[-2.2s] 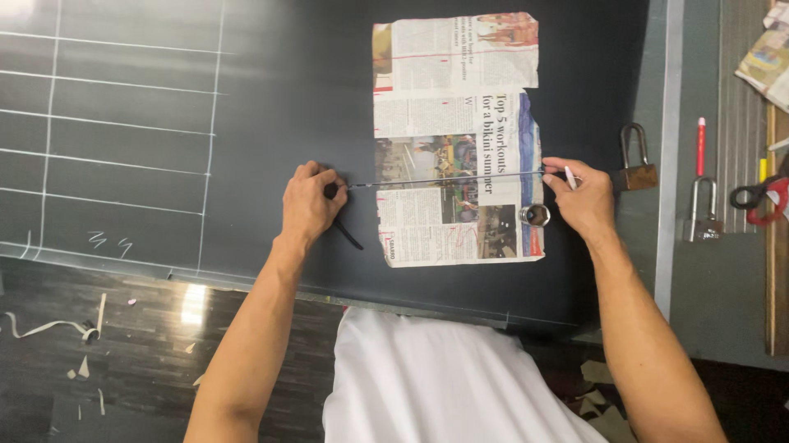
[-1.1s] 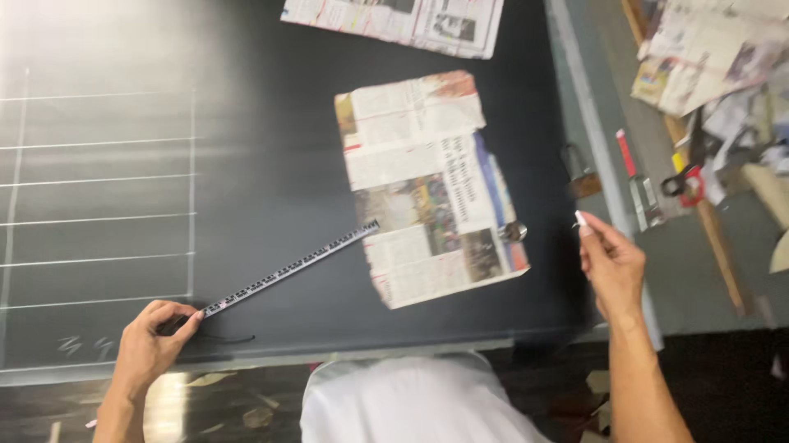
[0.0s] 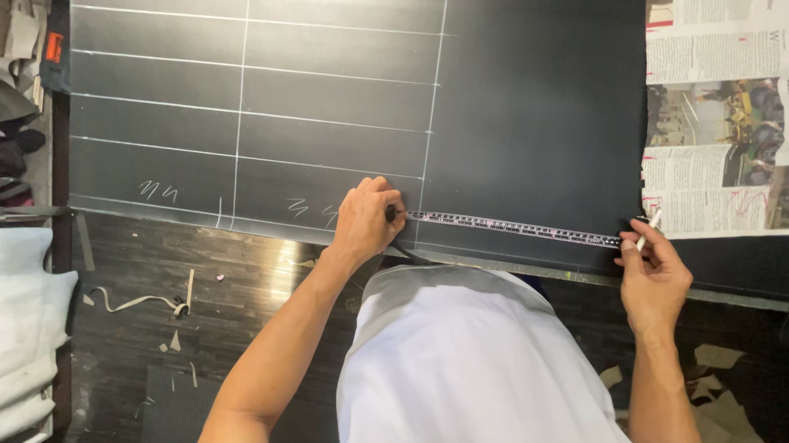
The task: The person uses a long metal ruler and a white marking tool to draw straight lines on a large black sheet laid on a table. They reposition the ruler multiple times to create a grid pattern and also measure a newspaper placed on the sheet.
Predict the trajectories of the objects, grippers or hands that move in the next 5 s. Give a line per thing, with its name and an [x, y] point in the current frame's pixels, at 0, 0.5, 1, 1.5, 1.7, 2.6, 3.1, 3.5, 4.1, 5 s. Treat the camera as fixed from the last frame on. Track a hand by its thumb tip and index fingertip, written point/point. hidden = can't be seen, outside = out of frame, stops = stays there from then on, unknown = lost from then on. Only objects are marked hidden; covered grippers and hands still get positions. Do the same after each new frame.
small black tape measure: [393, 213] [388, 215] [392, 212] [390, 211] [394, 209] [391, 211] [394, 209] [395, 219] [465, 230] [578, 223]
white marking pen: [648, 230] [679, 256] [661, 261] [653, 259] [657, 265] [654, 265] [659, 271] [657, 266] [787, 275] outside
left hand: [402, 216]/[399, 214] [400, 216]/[396, 213] [406, 216]/[401, 211] [406, 212]/[399, 210] [409, 211]/[404, 208] [410, 213]/[403, 209] [411, 213]/[405, 209] [414, 222]/[407, 216] [481, 231]/[475, 226] [587, 227]/[586, 222]
right hand: [627, 241]/[633, 220] [662, 244]/[654, 240] [653, 254]/[645, 240] [637, 252]/[637, 242] [639, 256]/[638, 246] [637, 256]/[635, 250] [637, 259]/[635, 254] [639, 261]/[638, 255] [770, 262]/[769, 255] outside

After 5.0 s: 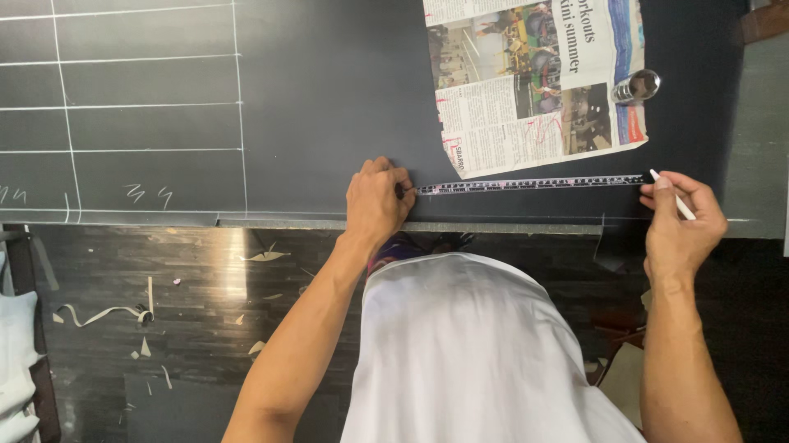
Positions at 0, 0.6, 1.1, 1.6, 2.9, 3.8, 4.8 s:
small black tape measure: [402, 191] [399, 194] [399, 193] [402, 190] [405, 191] [106, 59] outside
white marking pen: [673, 196] [684, 220] [689, 210] [681, 213] [680, 211] [578, 95] outside
newspaper pattern with 'Top 5 workouts' headline: [534, 62] [534, 62] [534, 62] [534, 62] [534, 62] [534, 62] [499, 9]
left hand: [412, 193]/[408, 188] [411, 196]/[406, 191] [412, 196]/[408, 190] [416, 194]/[409, 190] [418, 195]/[412, 191] [139, 55]/[125, 53] outside
right hand: [662, 180]/[663, 176] [667, 208]/[669, 198] [669, 208]/[670, 201] [664, 209]/[664, 203] [662, 208]/[657, 205] [560, 92]/[556, 75] outside

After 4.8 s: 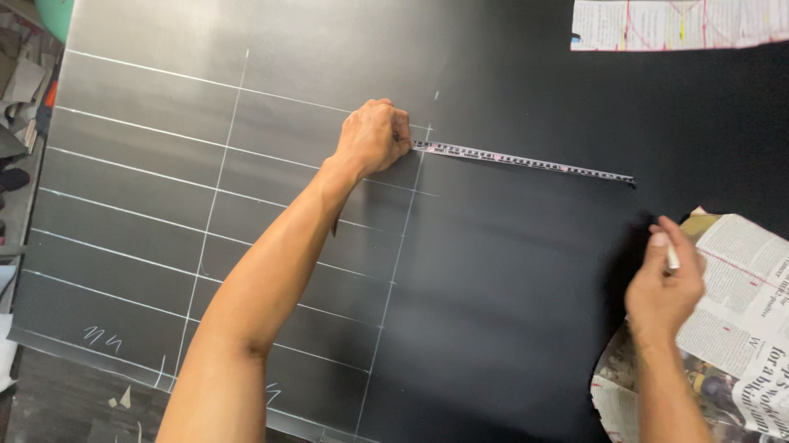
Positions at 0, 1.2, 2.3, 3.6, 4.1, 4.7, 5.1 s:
small black tape measure: [399, 138] [393, 133] [385, 132] [551, 151] [546, 158] [540, 152] [537, 152]
white marking pen: [671, 252] [677, 207] [659, 194] [671, 302] [728, 310] outside outside
newspaper pattern with 'Top 5 workouts' headline: [713, 338] [750, 344] [750, 344] [670, 368] [649, 345] stops
left hand: [404, 145]/[400, 141] [397, 142]/[400, 137] [393, 148]/[395, 142] [557, 161]/[555, 155] [548, 169]/[548, 163] [546, 164]/[545, 160] [544, 164]/[542, 159]
right hand: [657, 238]/[658, 221] [663, 198]/[661, 197] [642, 192]/[634, 190] [650, 306]/[655, 278] [708, 299]/[700, 270] outside outside

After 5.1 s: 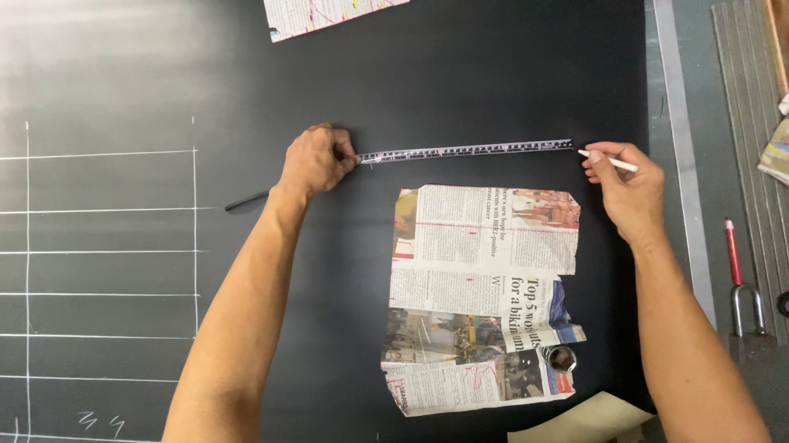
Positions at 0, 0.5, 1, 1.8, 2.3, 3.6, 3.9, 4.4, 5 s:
small black tape measure: [341, 154] [338, 151] [337, 149] [355, 149] [455, 234] [374, 358] [368, 365] [289, 370] [183, 418]
white marking pen: [610, 161] [604, 161] [601, 157] [648, 172] [617, 379] [510, 295] [548, 304] [514, 348] [475, 335]
newspaper pattern with 'Top 5 workouts' headline: [483, 297] [483, 297] [483, 297] [483, 297] [483, 297] [465, 275] [460, 283] stops
shiny metal socket weight: [560, 358] [560, 358] [560, 358] [560, 358] [578, 363] [487, 306] [542, 290] stops
left hand: [354, 162]/[348, 159] [355, 159]/[349, 156] [352, 161]/[349, 157] [372, 155]/[361, 151] [468, 237]/[458, 233] [376, 335]/[382, 341] [373, 340]/[378, 347] [306, 365]/[294, 362] [206, 408]/[194, 405]
right hand: [595, 155]/[591, 149] [586, 159]/[584, 153] [585, 157]/[582, 155] [625, 160]/[610, 152] [548, 374]/[589, 350] [473, 315]/[480, 289] [526, 296]/[551, 267] [478, 349]/[501, 316] [451, 344]/[456, 311]

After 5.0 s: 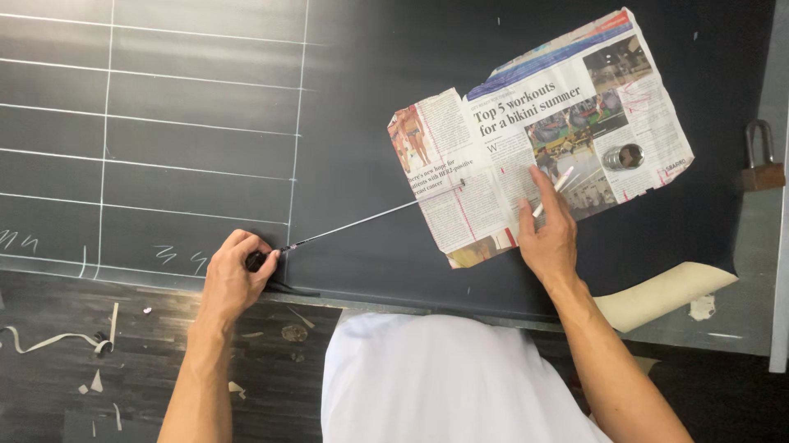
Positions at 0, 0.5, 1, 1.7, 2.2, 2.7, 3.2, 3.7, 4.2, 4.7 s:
small black tape measure: [256, 260] [264, 258] [440, 180] [431, 190] [434, 187] [466, 176] [463, 176] [460, 178] [473, 171] [487, 163]
white marking pen: [554, 192] [560, 198] [560, 204] [559, 205] [560, 205] [682, 140] [673, 122] stops
newspaper pattern with 'Top 5 workouts' headline: [540, 141] [540, 136] [543, 139] [546, 138] [548, 136] [517, 142] [529, 129] [534, 129] stops
left hand: [277, 253]/[265, 250] [288, 249]/[277, 246] [448, 179]/[437, 179] [438, 188]/[429, 188] [440, 186]/[431, 185] [474, 171]/[464, 172] [474, 173]/[460, 174] [471, 175]/[458, 175] [483, 169]/[471, 169] [495, 162]/[483, 163]
right hand: [524, 203]/[537, 167] [529, 208]/[539, 176] [536, 213]/[543, 182] [535, 213]/[538, 187] [534, 214]/[538, 187] [643, 145]/[666, 118] [635, 131]/[650, 106] stops

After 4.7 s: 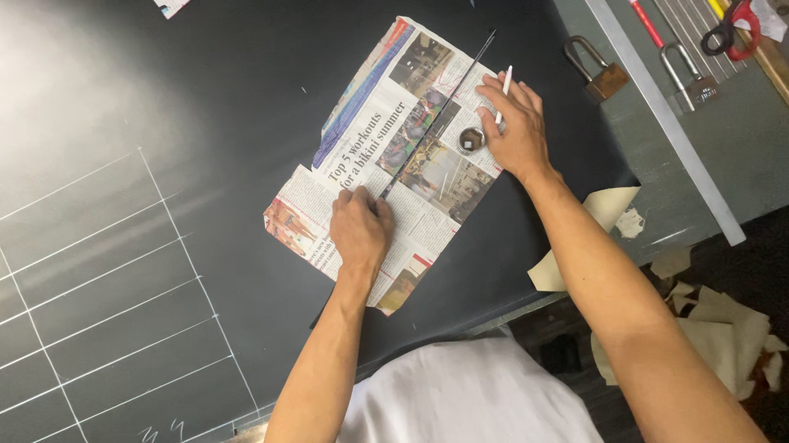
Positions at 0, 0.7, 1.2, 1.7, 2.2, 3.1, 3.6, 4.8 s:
small black tape measure: [375, 207] [375, 207] [375, 208] [373, 211] [387, 306] outside outside outside
white marking pen: [504, 92] [503, 93] [503, 92] [502, 94] [530, 66] [287, 346] [296, 353] [251, 385]
left hand: [380, 202]/[371, 208] [380, 203]/[371, 209] [381, 203]/[372, 209] [380, 204]/[371, 208] [397, 288]/[387, 295] outside outside outside
right hand: [481, 113]/[479, 91] [481, 113]/[477, 91] [481, 112]/[478, 92] [480, 115]/[476, 94] [498, 77]/[494, 59] [286, 365]/[268, 357] [280, 369]/[273, 364] [252, 400]/[248, 395]

